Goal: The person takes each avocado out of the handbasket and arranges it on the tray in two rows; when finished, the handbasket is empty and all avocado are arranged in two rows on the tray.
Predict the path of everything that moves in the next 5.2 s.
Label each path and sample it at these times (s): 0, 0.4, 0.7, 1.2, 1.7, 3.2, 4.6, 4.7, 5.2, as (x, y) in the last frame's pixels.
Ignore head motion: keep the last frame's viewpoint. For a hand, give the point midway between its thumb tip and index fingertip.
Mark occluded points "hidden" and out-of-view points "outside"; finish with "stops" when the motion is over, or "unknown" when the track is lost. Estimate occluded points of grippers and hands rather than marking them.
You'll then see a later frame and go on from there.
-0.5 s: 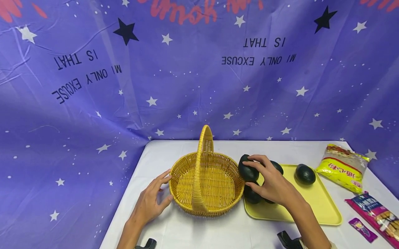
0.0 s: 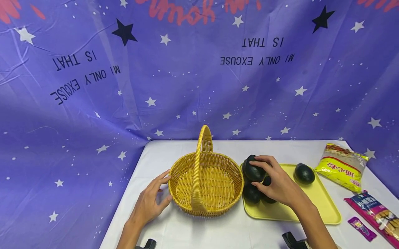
dark green avocado: (254, 169) (261, 170) (266, 170) (272, 172) (278, 175) (289, 181) (293, 188) stops
right hand: (251, 174) (258, 175) (262, 176) (269, 177) (275, 179) (287, 183) (290, 194) stops

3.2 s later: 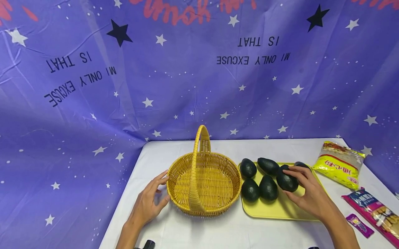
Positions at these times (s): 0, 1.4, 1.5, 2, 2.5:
dark green avocado: (287, 179) (291, 186) stops
right hand: (284, 182) (288, 192) stops

